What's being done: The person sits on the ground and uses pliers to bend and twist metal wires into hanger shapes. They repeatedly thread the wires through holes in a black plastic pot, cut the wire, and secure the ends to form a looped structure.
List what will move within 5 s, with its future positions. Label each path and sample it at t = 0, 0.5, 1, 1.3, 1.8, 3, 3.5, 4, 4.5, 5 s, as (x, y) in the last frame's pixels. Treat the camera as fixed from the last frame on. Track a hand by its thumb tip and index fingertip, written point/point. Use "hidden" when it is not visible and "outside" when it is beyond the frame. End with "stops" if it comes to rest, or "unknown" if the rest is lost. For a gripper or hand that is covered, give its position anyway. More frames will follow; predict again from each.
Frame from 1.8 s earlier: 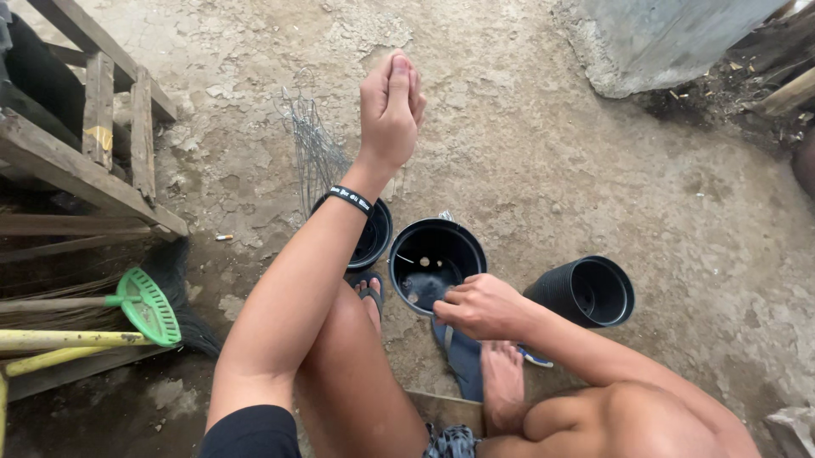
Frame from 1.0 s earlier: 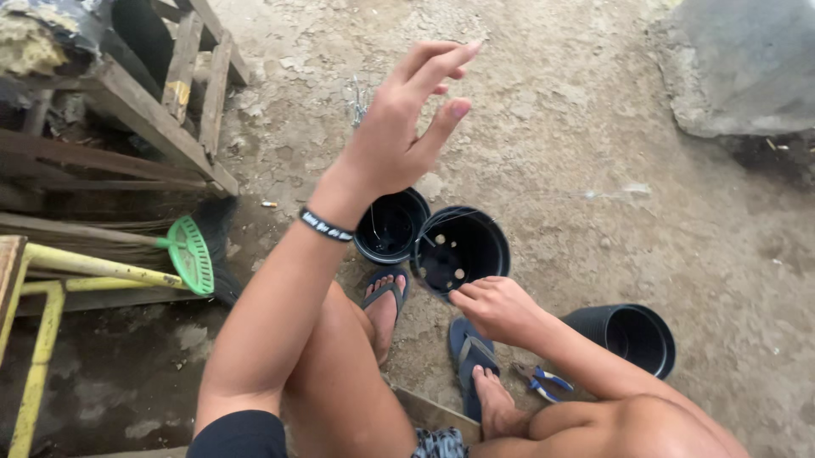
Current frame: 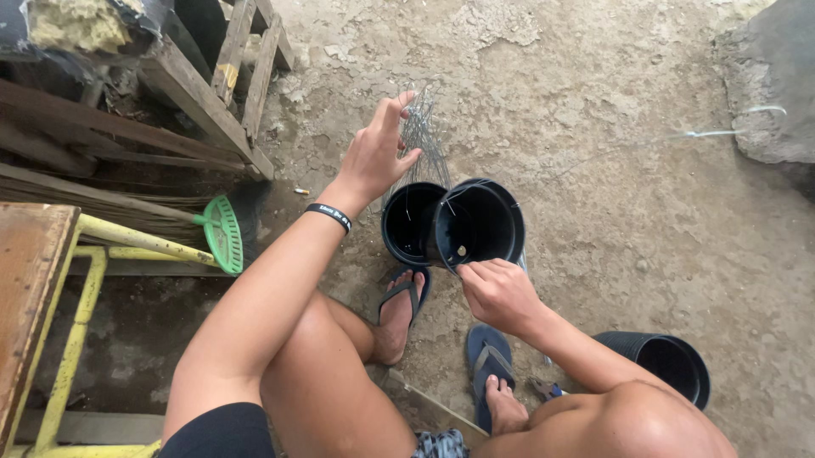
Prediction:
black plastic pot with wire hanger: (478, 228) (454, 215) (533, 245) (507, 275) stops
thin wire hanger: hidden hidden (408, 209) (408, 209) (408, 209) (426, 192) (424, 186) (431, 201) (428, 183) (423, 165)
left hand: (420, 153)/(410, 94) (424, 149)/(412, 92) (421, 129)/(408, 82) (419, 113)/(414, 77) (434, 109)/(438, 66) (444, 134)/(425, 98) (432, 117)/(428, 118) (430, 105)/(426, 110) (431, 105)/(423, 119) (429, 122)/(428, 121)
right hand: (465, 282)/(463, 275) (449, 269)/(454, 271) (514, 273)/(518, 278) (497, 307)/(492, 297) (485, 351)/(488, 337) (422, 218)/(417, 219) (425, 247)/(413, 246) (444, 281)/(440, 281) (426, 232)/(433, 232) (415, 205)/(421, 209)

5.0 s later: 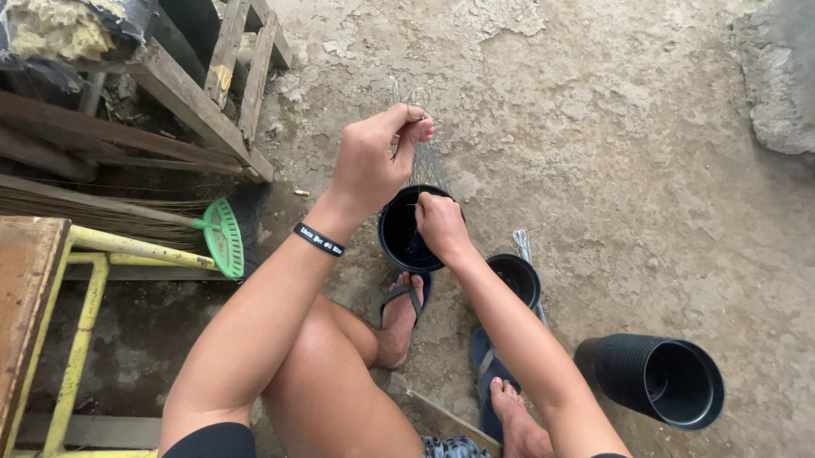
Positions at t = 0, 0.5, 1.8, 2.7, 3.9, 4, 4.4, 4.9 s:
black plastic pot with wire hanger: (512, 281) (512, 281) (506, 285) (428, 234) (447, 231) stops
bundle of straight metal wires: (536, 293) (536, 293) (536, 293) (536, 293) (536, 293) (536, 293) (537, 291) (542, 269)
left hand: (425, 123)/(424, 122) (428, 135)/(424, 122) (421, 123)/(415, 112) (432, 123)/(431, 110) (392, 99)/(395, 85) (390, 93)/(396, 78) (442, 149)/(459, 144) (563, 221)/(593, 206)
right hand: (417, 204)/(423, 208) (414, 195)/(418, 196) (502, 323)/(493, 304) (435, 285)/(421, 265) (478, 279)/(475, 255) (531, 276)/(531, 255) (532, 312)/(543, 301) (534, 299)/(536, 302)

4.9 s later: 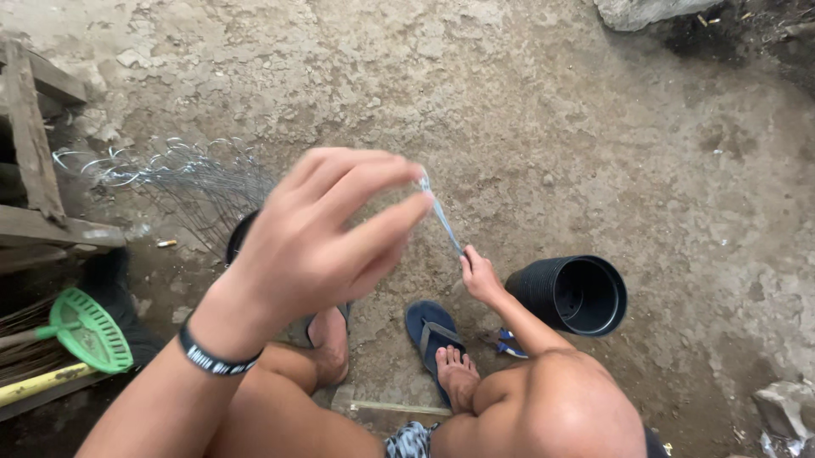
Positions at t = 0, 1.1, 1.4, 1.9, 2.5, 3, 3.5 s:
bundle of straight metal wires: (448, 229) (445, 235) (451, 234) (461, 259) stops
thin wire hanger: hidden (424, 185) (409, 170) (448, 118) (388, 44) (452, 115) (435, 87)
left hand: (398, 225)/(418, 203) (409, 126)/(403, 133) (393, 98)/(389, 103) (451, 123)/(444, 114) (459, 112)/(468, 123) (454, 101)/(473, 106) (442, 90)/(459, 93)
right hand: (458, 254)/(461, 254) (468, 275)/(468, 273) (474, 260)/(486, 242) (448, 129)/(447, 113) (472, 132)/(458, 144) (464, 141)/(453, 150) (454, 141)/(445, 152)

